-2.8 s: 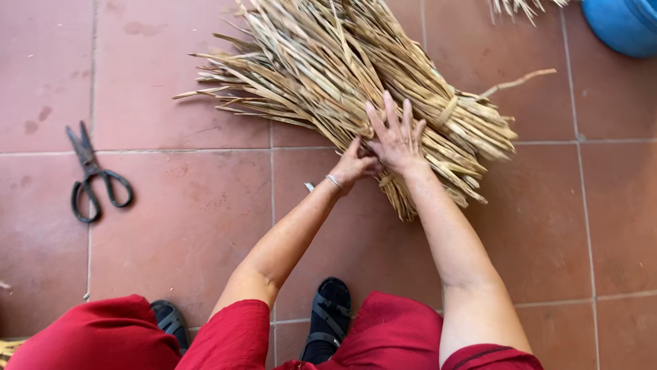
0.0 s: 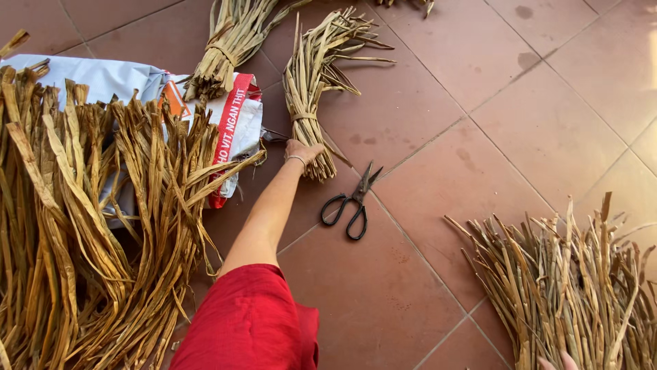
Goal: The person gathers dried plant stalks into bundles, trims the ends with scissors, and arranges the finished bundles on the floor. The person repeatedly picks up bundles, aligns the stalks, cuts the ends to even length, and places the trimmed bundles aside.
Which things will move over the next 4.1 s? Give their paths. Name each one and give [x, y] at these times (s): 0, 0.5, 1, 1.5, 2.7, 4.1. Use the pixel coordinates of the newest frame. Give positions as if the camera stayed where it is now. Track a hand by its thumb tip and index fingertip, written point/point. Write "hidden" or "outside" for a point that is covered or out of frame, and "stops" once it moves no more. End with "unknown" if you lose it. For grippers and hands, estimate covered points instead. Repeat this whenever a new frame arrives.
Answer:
tied bundle of dried stalks: [311, 82] [438, 118] [542, 214] [526, 243] [455, 205] [423, 175]
left hand: [323, 149]/[294, 145] [400, 218]/[382, 178] [451, 318]/[469, 267] [455, 243]/[448, 229] [458, 196]/[445, 175] [432, 175]/[415, 157]
right hand: [535, 368]/[549, 345] [457, 260]/[489, 216] [472, 264]/[504, 238] [488, 306]/[505, 270] [448, 309]/[472, 325] [436, 333]/[442, 326]

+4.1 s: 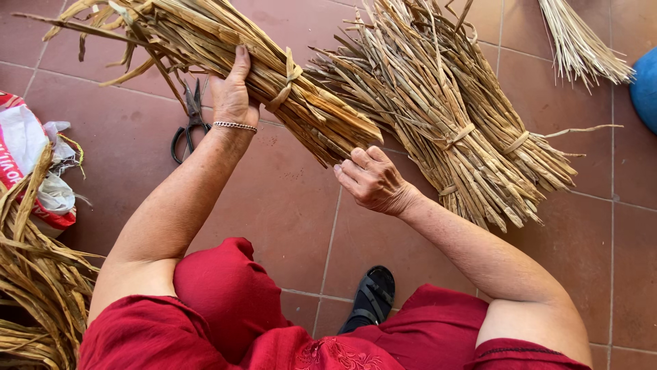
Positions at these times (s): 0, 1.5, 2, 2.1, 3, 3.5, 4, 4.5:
tied bundle of dried stalks: [241, 57] [283, 94] [333, 102] [348, 104] [237, 122] [143, 135] [155, 124] [168, 136]
black metal scissors: [195, 121] [195, 121] [195, 121] [195, 121] [195, 121] [195, 121] [189, 120] [224, 122]
left hand: [241, 50]/[225, 45] [251, 66]/[240, 54] [252, 70]/[258, 70] [250, 89]/[253, 99] [252, 120]/[222, 83] [150, 128]/[131, 99] [173, 144]/[144, 111] [183, 147]/[166, 117]
right hand: [341, 181]/[342, 172] [363, 168]/[344, 121] [363, 161]/[374, 103] [365, 158]/[380, 101] [245, 189]/[254, 129] [224, 161]/[221, 152] [217, 160]/[226, 145] [256, 138]/[254, 138]

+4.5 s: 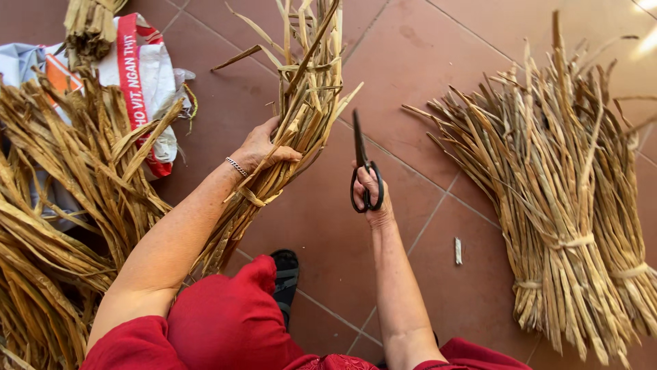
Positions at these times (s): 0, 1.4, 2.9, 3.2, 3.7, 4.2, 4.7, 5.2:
tied bundle of dried stalks: [287, 139] [298, 143] [322, 143] [329, 143] [328, 142] [319, 140] stops
black metal scissors: [363, 166] [358, 229] [453, 195] [495, 192] [522, 182] [458, 196] [461, 190] [469, 191]
left hand: [297, 156]/[291, 120] [315, 148]/[294, 105] [313, 164]/[323, 120] [308, 162]/[325, 125] [300, 160]/[325, 129] [298, 152]/[321, 126] stops
right hand: [361, 167]/[355, 163] [366, 223]/[337, 200] [425, 186]/[432, 167] [452, 180]/[476, 160] [485, 166]/[492, 155] [427, 190]/[428, 168] [413, 186]/[450, 166] [429, 175]/[438, 169]

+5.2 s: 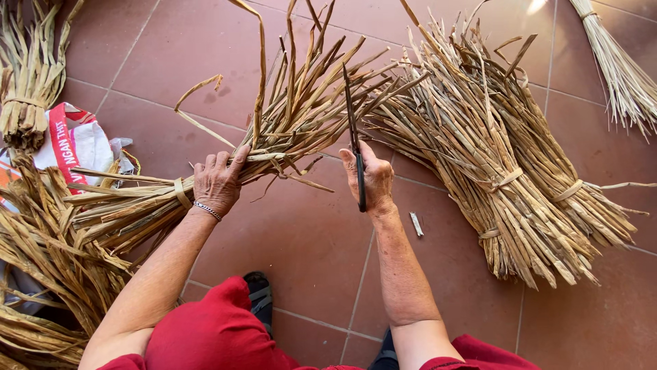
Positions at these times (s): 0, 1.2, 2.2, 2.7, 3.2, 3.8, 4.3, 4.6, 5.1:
tied bundle of dried stalks: [251, 156] [209, 162] [213, 170] [214, 168] [211, 167] [213, 170] [200, 161] [202, 152] [210, 160]
black metal scissors: [356, 146] [364, 144] [360, 155] [360, 154] [351, 157] [354, 153] [366, 149] [345, 154] [352, 147]
left hand: [234, 176]/[247, 144] [180, 195]/[199, 177] [182, 205]/[204, 185] [177, 199]/[205, 180] [171, 190]/[202, 176] [174, 195]/[204, 178] [155, 184]/[200, 167] [167, 185]/[201, 174] [163, 187]/[202, 168]
right hand: [343, 150]/[353, 143] [372, 157]/[355, 135] [361, 163]/[354, 141] [359, 162]/[351, 147] [345, 168]/[340, 159] [354, 164]/[347, 148] [374, 161]/[351, 148] [369, 162]/[332, 144] [360, 154]/[336, 153]

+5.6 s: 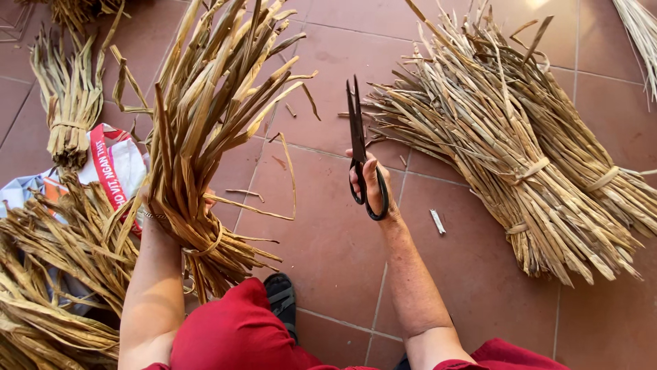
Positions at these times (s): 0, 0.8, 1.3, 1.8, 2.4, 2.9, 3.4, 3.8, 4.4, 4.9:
tied bundle of dried stalks: [190, 159] [174, 166] [184, 162] [186, 166] [182, 163] [198, 158] [240, 138] [274, 145] [323, 148] [295, 163]
black metal scissors: [360, 156] [335, 183] [333, 187] [350, 170] [357, 156] [368, 159] [350, 189] [349, 198] stops
left hand: [157, 178]/[204, 164] [152, 158]/[202, 153] [159, 154]/[209, 156] [159, 158]/[209, 165] [156, 166]/[209, 178] [182, 161]/[219, 151] [239, 160]/[226, 127] [283, 156]/[260, 122] [303, 192]/[291, 181] [282, 154]/[270, 129]
right hand: [374, 159]/[348, 153] [365, 187]/[321, 188] [365, 193]/[316, 188] [371, 181]/[332, 170] [370, 160]/[346, 149] [360, 159]/[358, 161] [349, 209]/[359, 193] [314, 188]/[330, 153] [328, 183]/[323, 170] [305, 205]/[306, 175]

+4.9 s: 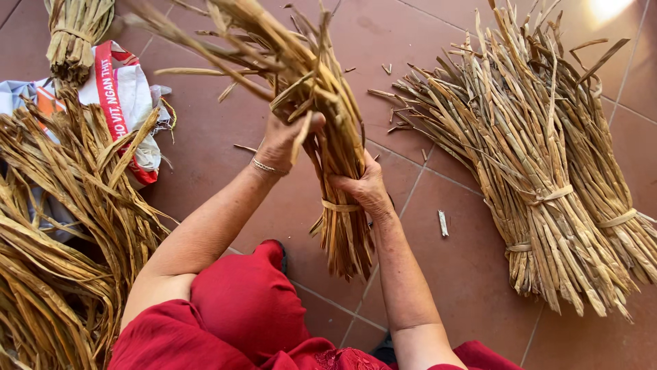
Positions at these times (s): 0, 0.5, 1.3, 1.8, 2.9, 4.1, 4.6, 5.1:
tied bundle of dried stalks: [331, 134] [307, 134] [382, 101] outside [549, 141] [542, 130] stops
left hand: [323, 123]/[311, 91] [262, 79]/[276, 77] [330, 61]/[340, 54] [578, 72]/[573, 76] [561, 169]/[572, 143] [510, 176]/[544, 156] [283, 142]/[283, 137] [144, 63]/[105, 53]
right hand: [331, 179]/[337, 149] [325, 186]/[333, 143] [448, 164]/[428, 117] outside [538, 216]/[559, 171] [496, 195]/[554, 141] [525, 197]/[596, 149] [527, 223]/[560, 187]

